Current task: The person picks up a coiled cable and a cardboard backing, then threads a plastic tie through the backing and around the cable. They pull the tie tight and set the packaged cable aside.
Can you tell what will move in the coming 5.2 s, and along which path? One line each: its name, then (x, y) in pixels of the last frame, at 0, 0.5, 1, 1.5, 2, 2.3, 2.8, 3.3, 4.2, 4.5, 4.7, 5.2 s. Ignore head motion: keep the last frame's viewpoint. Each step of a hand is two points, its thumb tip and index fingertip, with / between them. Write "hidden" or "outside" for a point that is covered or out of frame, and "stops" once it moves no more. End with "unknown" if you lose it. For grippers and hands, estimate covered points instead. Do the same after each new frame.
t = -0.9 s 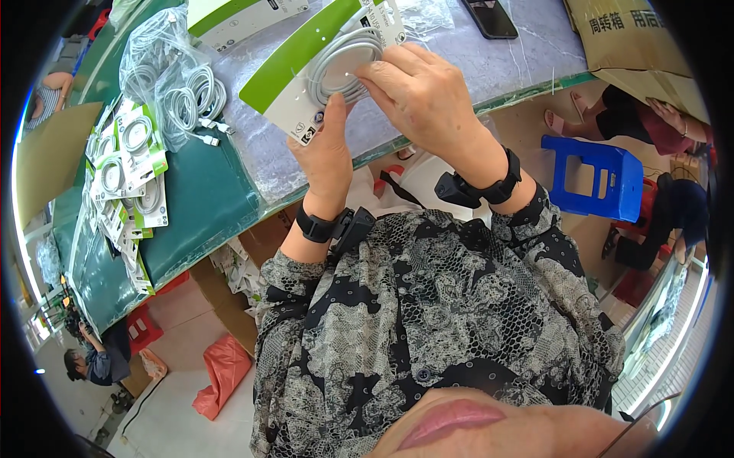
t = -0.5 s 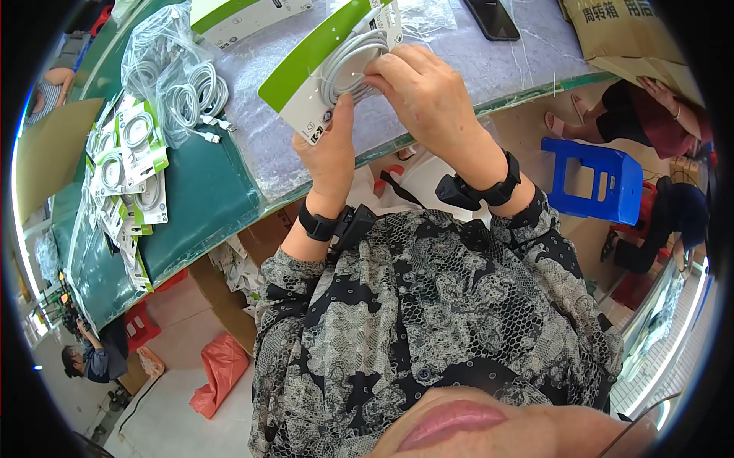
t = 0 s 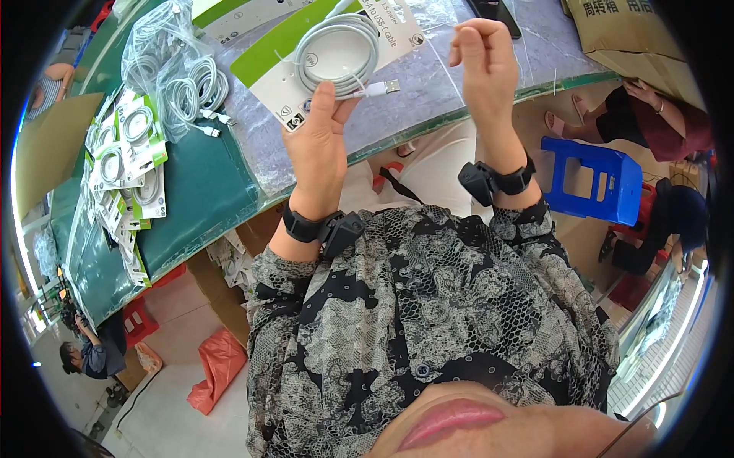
green and white cardboard backing: (328, 57) (363, 64) (358, 57) (356, 58) (354, 60) (369, 64) (362, 65) (360, 58) (368, 69) (368, 79) (370, 89) (366, 90)
coiled white USB cable: (336, 57) (357, 68) (350, 60) (355, 62) (349, 60) (366, 64) (360, 62) (354, 53) (381, 72) (375, 82) (376, 91) (373, 89)
thin white plastic tie: (360, 85) (369, 97) (368, 84) (372, 86) (367, 87) (378, 93) (361, 91) (366, 81) hidden hidden hidden hidden
left hand: (327, 85)/(315, 63) (342, 98)/(342, 75) (339, 90)/(341, 69) (339, 93)/(339, 69) (348, 95)/(335, 69) (360, 101)/(351, 75) (338, 95)/(329, 76) (338, 96)/(341, 72) (342, 96)/(349, 76) (340, 99)/(341, 81) (343, 104)/(347, 88) (335, 99)/(340, 86)
right hand: (428, 43)/(429, 36) (383, 88)/(373, 68) (388, 81)/(387, 73) (399, 88)/(392, 74) (413, 92)/(402, 74) (394, 95)/(385, 87) (379, 113)/(372, 106) (393, 82)/(378, 69) (372, 103)/(377, 85) (372, 115)/(372, 99) (377, 121)/(372, 104) (377, 119)/(369, 100)

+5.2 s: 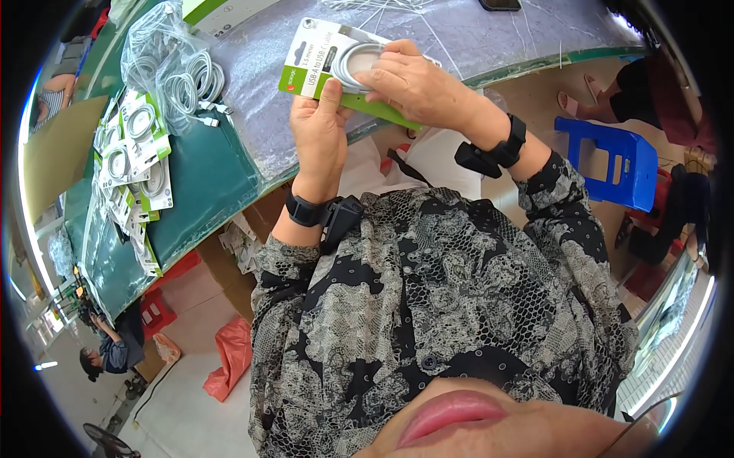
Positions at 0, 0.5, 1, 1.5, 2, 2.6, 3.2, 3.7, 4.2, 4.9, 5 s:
green and white cardboard backing: (358, 69) (343, 51) (352, 45) (359, 58) (366, 79) (400, 90) (368, 69) (368, 70) (366, 75) (380, 89) (379, 89)
coiled white USB cable: (365, 68) (370, 47) (363, 49) (362, 59) (371, 83) (395, 94) (374, 67) (377, 65) (373, 67) (387, 83) (387, 83)
left hand: (327, 80)/(332, 67) (319, 77)/(320, 71) (344, 81)/(355, 83) (339, 90)/(348, 87) (350, 113)/(366, 99) (354, 107)/(375, 96) (361, 101)/(365, 82) (348, 93)/(342, 68) (352, 96)/(345, 72) (360, 100)/(358, 80) (360, 99)/(355, 80)
right hand: (371, 98)/(361, 79) (371, 59)/(374, 48) (365, 79)/(368, 64) (372, 95)/(361, 77) (396, 113)/(369, 98) (406, 124)/(380, 112) (394, 89)/(386, 74) (388, 93)/(379, 73) (388, 92)/(379, 66) (398, 106)/(392, 97) (400, 107)/(391, 99)

